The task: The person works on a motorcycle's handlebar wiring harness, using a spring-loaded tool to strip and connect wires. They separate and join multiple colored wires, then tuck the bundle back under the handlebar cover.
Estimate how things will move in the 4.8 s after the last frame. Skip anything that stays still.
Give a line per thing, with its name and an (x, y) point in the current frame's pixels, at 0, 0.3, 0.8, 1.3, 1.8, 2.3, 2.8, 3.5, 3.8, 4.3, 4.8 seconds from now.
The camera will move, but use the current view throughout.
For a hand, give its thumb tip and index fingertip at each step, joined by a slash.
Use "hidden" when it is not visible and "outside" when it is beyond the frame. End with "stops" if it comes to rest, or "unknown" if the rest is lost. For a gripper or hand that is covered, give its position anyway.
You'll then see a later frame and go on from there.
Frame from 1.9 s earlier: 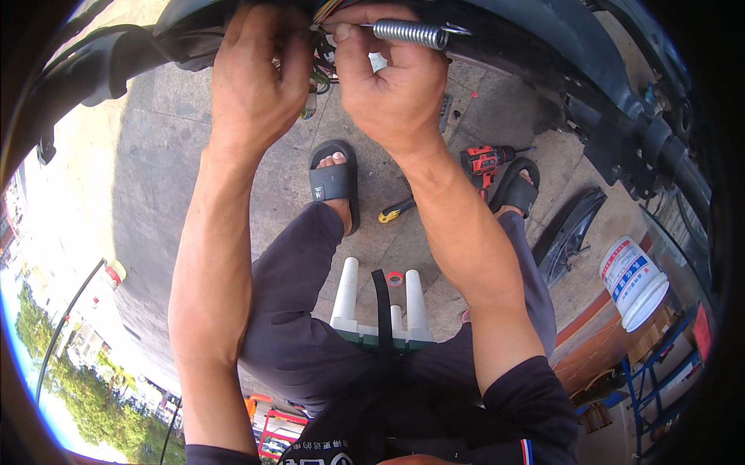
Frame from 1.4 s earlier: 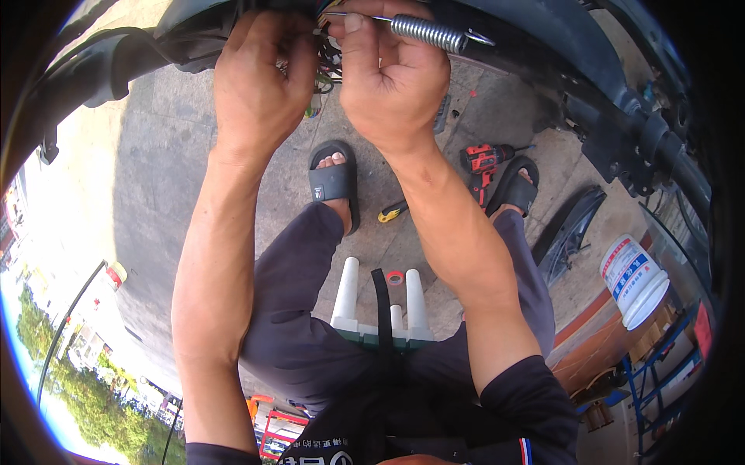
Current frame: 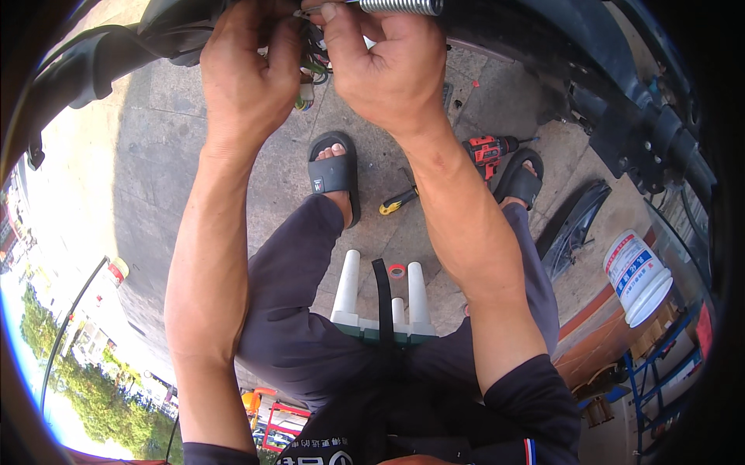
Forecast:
silver spring pick tool: (400, 6) (377, 4) (358, 12) outside outside (346, 0) (344, 1) outside outside outside outside
thin wire bundle with small white plugs: (298, 14) (295, 13) (297, 12) (299, 16) (301, 20) (299, 24) (298, 22) (295, 26) (299, 28) stops
left hand: (281, 25)/(278, 13) (277, 26)/(278, 13) (281, 27)/(275, 14) (283, 26)/(278, 13) (284, 30)/(281, 19) (281, 31)/(278, 20) (280, 30)/(274, 21) (278, 33)/(278, 26) (285, 31)/(279, 23) (284, 38)/(279, 32) (287, 39)/(289, 30)
right hand: (324, 9)/outside (320, 12)/(314, 1) (317, 12)/outside (311, 7)/outside (319, 12)/outside (317, 14)/(311, 2) (320, 11)/(311, 0) (315, 8)/outside (317, 7)/outside (318, 18)/(311, 12) (318, 21)/(311, 13)

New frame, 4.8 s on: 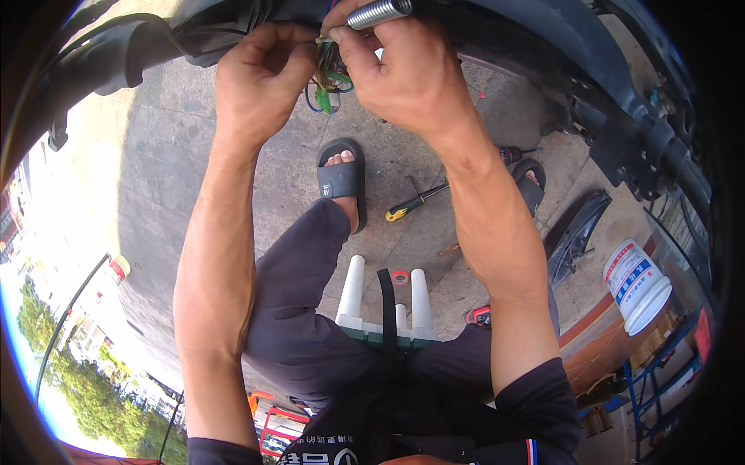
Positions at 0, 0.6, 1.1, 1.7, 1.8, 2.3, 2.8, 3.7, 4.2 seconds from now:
silver spring pick tool: (377, 13) (372, 23) (424, 26) (414, 18) (418, 19) (415, 25) (424, 45) (401, 29) (395, 27)
left hand: (309, 47)/(310, 38) (319, 55)/(314, 40) (319, 51)/(317, 35) (321, 51)/(311, 39) (322, 50)/(312, 41) (323, 58)/(317, 46) (316, 54)/(315, 44) stops
right hand: (342, 31)/(335, 24) (342, 36)/(340, 29) (360, 39)/(352, 29) (356, 36)/(354, 25) (357, 35)/(355, 25) (359, 40)/(354, 29) (360, 46)/(349, 33) (346, 46)/(342, 34) (349, 44)/(346, 31)

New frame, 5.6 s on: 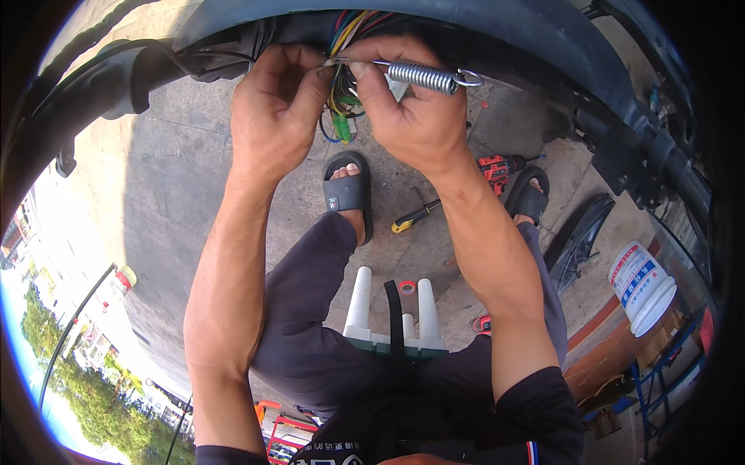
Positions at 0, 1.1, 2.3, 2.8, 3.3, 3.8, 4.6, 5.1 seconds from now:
silver spring pick tool: (421, 77) (420, 73) (419, 75) (434, 67) (366, 102) (451, 203) hidden hidden
colored wire bundle with green connectors: (341, 112) (341, 112) (341, 112) (341, 112) (326, 110) (326, 68) (330, 75) (326, 99)
thin wire bundle with small white plugs: (328, 63) (324, 65) (320, 68) (284, 62) (294, 55) hidden hidden hidden
left hand: (324, 72)/(318, 62) (320, 72)/(315, 63) (320, 74)/(311, 64) (297, 59)/(294, 55) (310, 52)/(310, 44) (332, 62)/(302, 38) (337, 58)/(306, 37) (337, 39)/(329, 34)
right hand: (366, 66)/(354, 55) (361, 71)/(349, 60) (344, 73)/(346, 61) (368, 64)/(360, 52) (342, 58)/(347, 39) (427, 185)/(431, 183) (435, 217)/(437, 200) (385, 254)/(382, 224)

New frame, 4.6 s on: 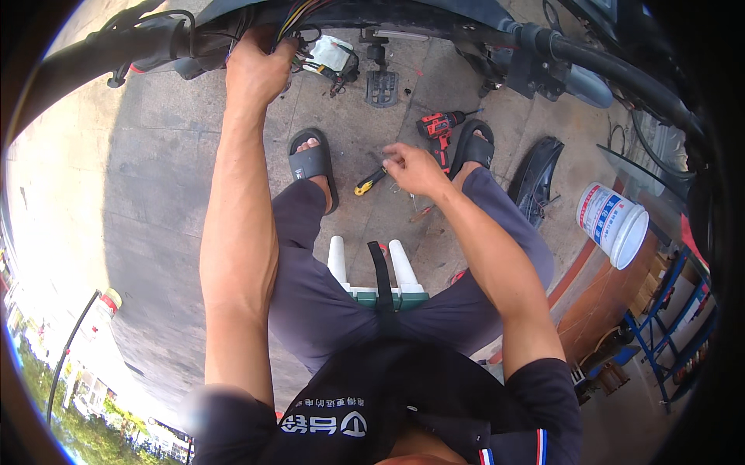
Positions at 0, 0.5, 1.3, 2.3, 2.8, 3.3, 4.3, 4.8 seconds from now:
colored wire bundle with green connectors: (289, 46) (287, 64) (290, 68) (292, 68) (296, 69) (300, 20) (278, 66) (284, 68)
thin wire bundle with small white plugs: hidden hidden hidden hidden hidden (322, 53) (289, 78) hidden
left hand: (293, 38)/(269, 29) (292, 26)/(286, 26) (288, 27)/(289, 20) (295, 26)/(294, 23) (299, 27)/(286, 17) (322, 53)/(318, 43) (273, 41)/(274, 35) (284, 25)/(281, 29)
right hand: (388, 165)/(388, 153) (344, 177)/(338, 154) (316, 19)/(305, 24) (356, 51)/(353, 40) (345, 56)/(357, 35) (344, 55)/(349, 37) (346, 105)/(333, 99) (350, 66)/(355, 79)

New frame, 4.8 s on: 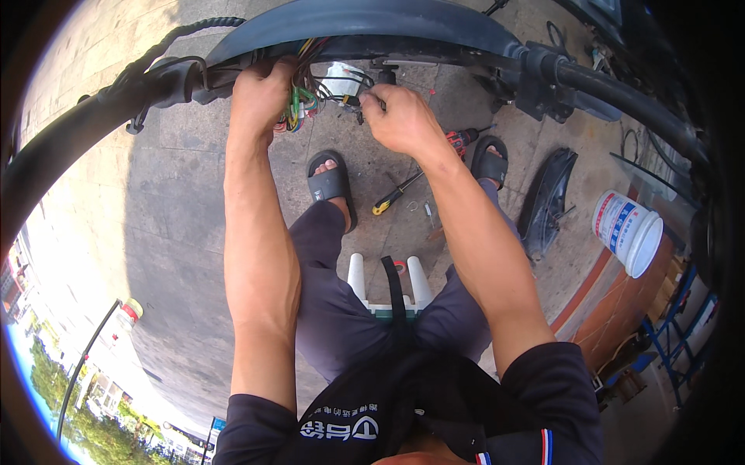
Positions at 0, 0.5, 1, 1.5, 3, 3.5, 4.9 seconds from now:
colored wire bundle with green connectors: (298, 101) (294, 99) (303, 100) (315, 104) (319, 106) (350, 112) (389, 110)
thin wire bundle with small white plugs: hidden hidden hidden hidden (284, 96) (283, 80) (282, 87)
left hand: (294, 58)/(292, 59) (277, 55)/(285, 54) (283, 70)/(288, 67) (289, 78)/(289, 73) (307, 96)/(293, 83) (333, 120)/(330, 98) (323, 83)/(337, 78)
right hand: (361, 96)/(367, 107) (323, 75)/(318, 70) (311, 83)/(307, 75) (315, 58)/(311, 60) (373, 71)/(371, 65) (338, 53)/(335, 53) (444, 82)/(445, 65)

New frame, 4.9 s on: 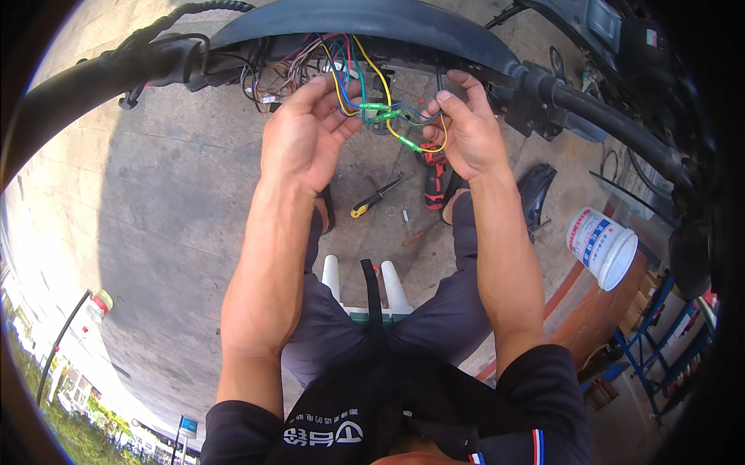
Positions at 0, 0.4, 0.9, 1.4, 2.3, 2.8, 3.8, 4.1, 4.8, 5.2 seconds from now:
colored wire bundle with green connectors: (384, 115) (402, 115) (384, 114) (381, 112) (379, 108) (390, 116) (419, 111) (425, 107) stops
thin wire bundle with small white plugs: (277, 84) (277, 84) (277, 84) (277, 84) (277, 84) (277, 84) (303, 78) (303, 68) (305, 68) (309, 93)
left hand: (323, 81)/(337, 78) (359, 82)/(367, 75) (341, 75)/(352, 67) (331, 78)/(348, 70) (318, 79)/(342, 75) (364, 81)/(371, 77) (298, 82)/(294, 75) (313, 91)/(303, 80) (317, 69)/(274, 57) (298, 50)/(291, 49)
right hand: (441, 92)/(442, 76) (446, 102)/(434, 92) (435, 118)/(415, 107) (428, 109)/(412, 107) (410, 120)/(407, 110) (420, 112)/(419, 95) (413, 63)/(400, 62) (415, 60)/(405, 55) (411, 69)/(403, 51) (412, 63)/(401, 49)

